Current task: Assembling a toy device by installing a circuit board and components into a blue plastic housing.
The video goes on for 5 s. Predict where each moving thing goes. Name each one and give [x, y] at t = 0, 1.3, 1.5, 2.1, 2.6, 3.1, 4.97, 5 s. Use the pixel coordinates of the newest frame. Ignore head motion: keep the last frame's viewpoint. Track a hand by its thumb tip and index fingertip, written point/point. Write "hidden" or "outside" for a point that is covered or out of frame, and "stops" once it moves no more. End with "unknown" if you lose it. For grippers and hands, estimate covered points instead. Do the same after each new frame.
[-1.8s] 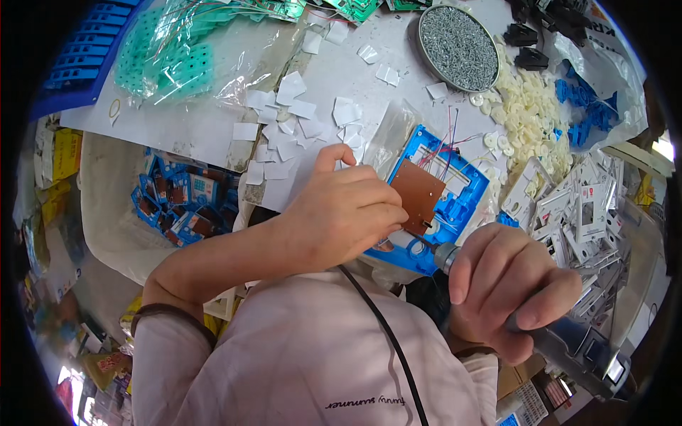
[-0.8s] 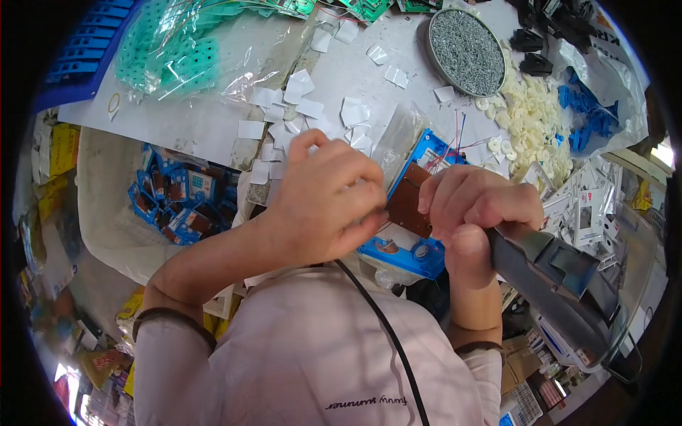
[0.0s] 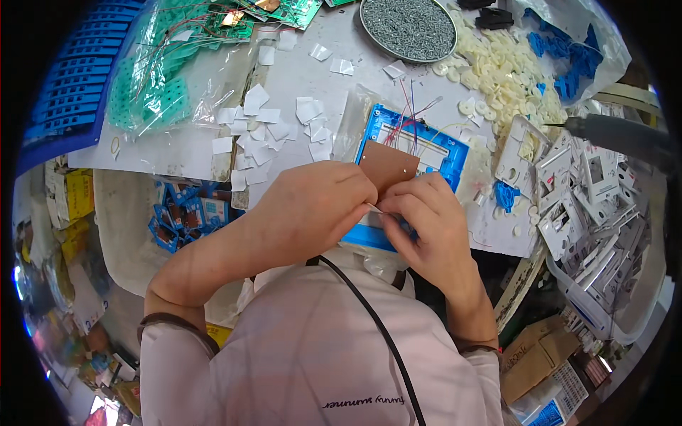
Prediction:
left hand: [361, 212]/[365, 201] [361, 210]/[361, 203] [364, 207]/[366, 199] [354, 213]/[358, 204] [355, 210]/[360, 206] [350, 212]/[356, 206] [376, 215]/[365, 212] [374, 215]/[365, 211]
right hand: [387, 219]/[392, 209] [385, 210]/[390, 203] [382, 212]/[387, 205] [385, 209]/[391, 205] [384, 211]/[391, 205] [383, 209]/[390, 205] [383, 236]/[376, 229] [382, 235]/[376, 228]

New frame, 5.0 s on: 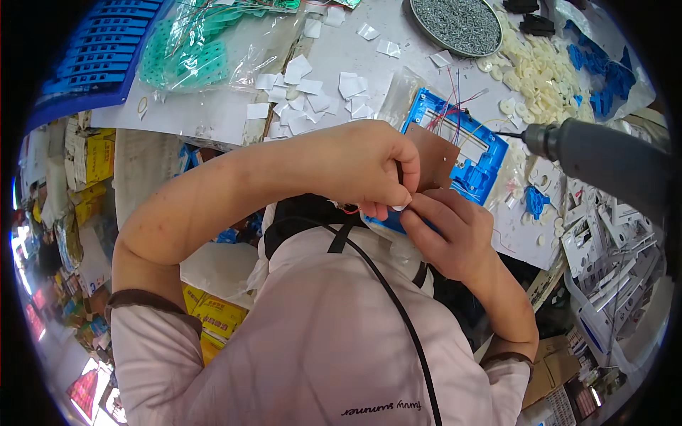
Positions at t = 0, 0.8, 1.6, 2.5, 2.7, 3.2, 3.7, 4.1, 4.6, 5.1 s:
blue plastic housing with brown circuit board: [441, 164] [441, 164] [441, 164] [441, 164] [441, 164] [449, 176] stops
small metal switch with wires: hidden hidden [347, 207] [395, 132] [435, 151] [459, 196] hidden hidden hidden hidden
left hand: [409, 200]/[399, 195] [398, 196]/[405, 184] [346, 196]/[350, 172] [419, 163]/[419, 144] [434, 172]/[444, 139] [439, 201]/[463, 178] [420, 237]/[444, 220] [392, 243]/[415, 238] [396, 244]/[437, 248] [392, 245]/[434, 243]
right hand: [413, 223]/[409, 214] [420, 217]/[416, 205] [426, 234]/[411, 201] [427, 246]/[412, 206] [423, 241]/[411, 198] [463, 225]/[475, 198] [454, 242]/[453, 236] [441, 252]/[450, 250] [438, 253]/[446, 250] [444, 249]/[447, 246]

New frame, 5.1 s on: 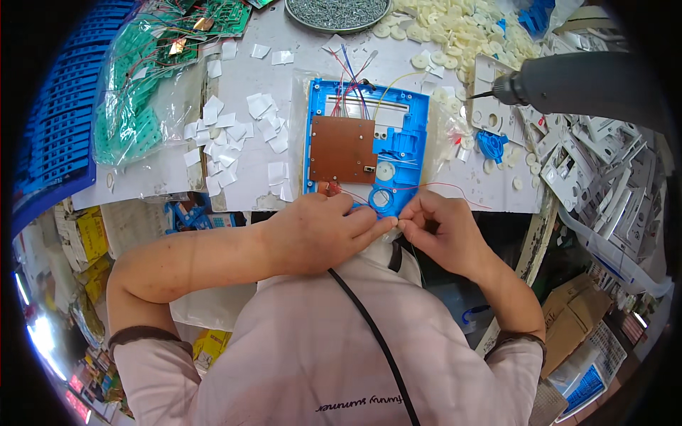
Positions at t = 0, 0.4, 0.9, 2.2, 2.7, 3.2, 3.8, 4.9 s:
left hand: [348, 237]/[390, 222] [355, 240]/[391, 221] [352, 191]/[370, 173] [356, 101]/[361, 91] [370, 103]/[367, 101] [366, 124]/[361, 118] [368, 156]/[368, 150] [379, 126]/[376, 117]
right hand: [405, 226]/[408, 222] [408, 223]/[409, 218] [379, 117]/[395, 112] [387, 89]/[384, 74] [388, 165]/[387, 159] [394, 184]/[389, 172] [390, 182]/[388, 169] [396, 139]/[395, 130]

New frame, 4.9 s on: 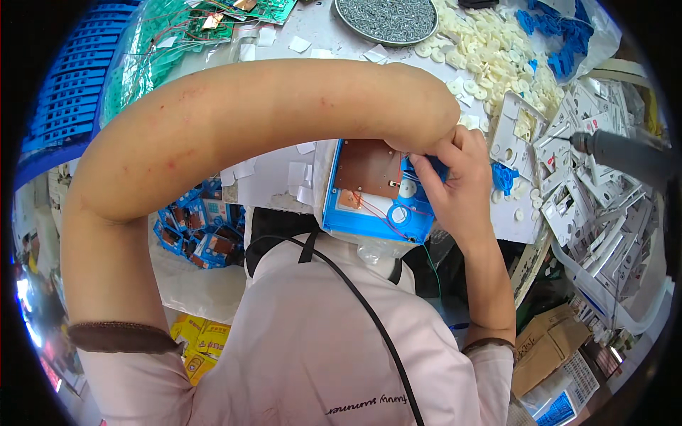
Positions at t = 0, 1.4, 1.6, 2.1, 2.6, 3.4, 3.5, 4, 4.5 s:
small wired component with thin leads: hidden hidden hidden [402, 116] [401, 127] [370, 129] [367, 129] [380, 147] [370, 132]
left hand: [406, 144]/[404, 134] [405, 124]/[415, 114] [370, 75]/[369, 65] [385, 123]/[387, 114] [380, 130]/[385, 122] [358, 137]/[363, 127] [356, 136]/[361, 126] [367, 155]/[371, 145] [358, 142]/[363, 132]
right hand: [420, 159]/[421, 150] [420, 199]/[410, 159] [418, 202]/[409, 165] [421, 148]/[421, 120] [415, 161]/[410, 113] [572, 94]/[572, 80] [594, 175]/[601, 166] [389, 190]/[387, 125] [522, 47]/[517, 24]

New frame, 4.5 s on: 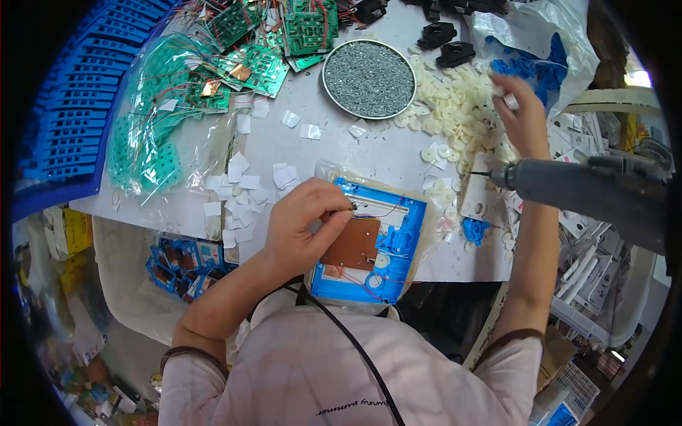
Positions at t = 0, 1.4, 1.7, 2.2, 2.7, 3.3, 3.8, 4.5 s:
black plastic insert: hidden [415, 241] [391, 245] [379, 252] [368, 240] [368, 239] [368, 240] [359, 239]
small wired component with thin leads: [353, 207] hidden [353, 229] [363, 201] [355, 223] hidden hidden hidden
left hand: [343, 215]/[347, 208] [330, 244]/[337, 240] [334, 227]/[339, 225] [348, 203]/[353, 199] [338, 223]/[343, 218] [354, 225]/[351, 220] [353, 221]/[350, 217] [349, 231]/[343, 226]
right hand: [495, 100]/[491, 77] [408, 257]/[414, 225] [390, 261]/[394, 222] [400, 266]/[383, 234] [386, 253]/[383, 218] [388, 257]/[384, 219] [386, 254]/[378, 219] [383, 257]/[367, 227]

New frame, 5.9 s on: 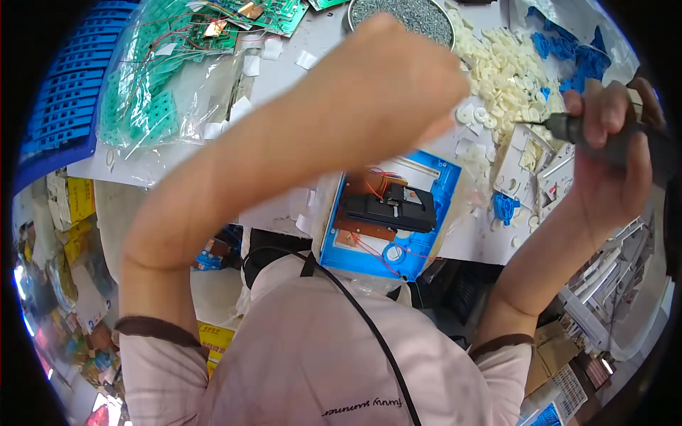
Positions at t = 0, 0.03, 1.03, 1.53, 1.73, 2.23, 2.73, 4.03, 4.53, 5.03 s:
gray electric screwdriver: [618, 141] [613, 148] [567, 279] [537, 272] [529, 273] [507, 311] [556, 288] [621, 223] stops
black plastic insert: [391, 209] [391, 209] [391, 209] [393, 211] [393, 212] [397, 211] [405, 215] [405, 223] [419, 174] [411, 171]
left hand: [433, 115]/[439, 101] [426, 133]/[434, 120] [362, 234]/[372, 202] [367, 232]/[383, 193] [368, 234]/[381, 195] [372, 235]/[381, 201] [373, 236]/[385, 203] [375, 238]/[390, 183] [376, 230]/[394, 172] [373, 218]/[400, 162]

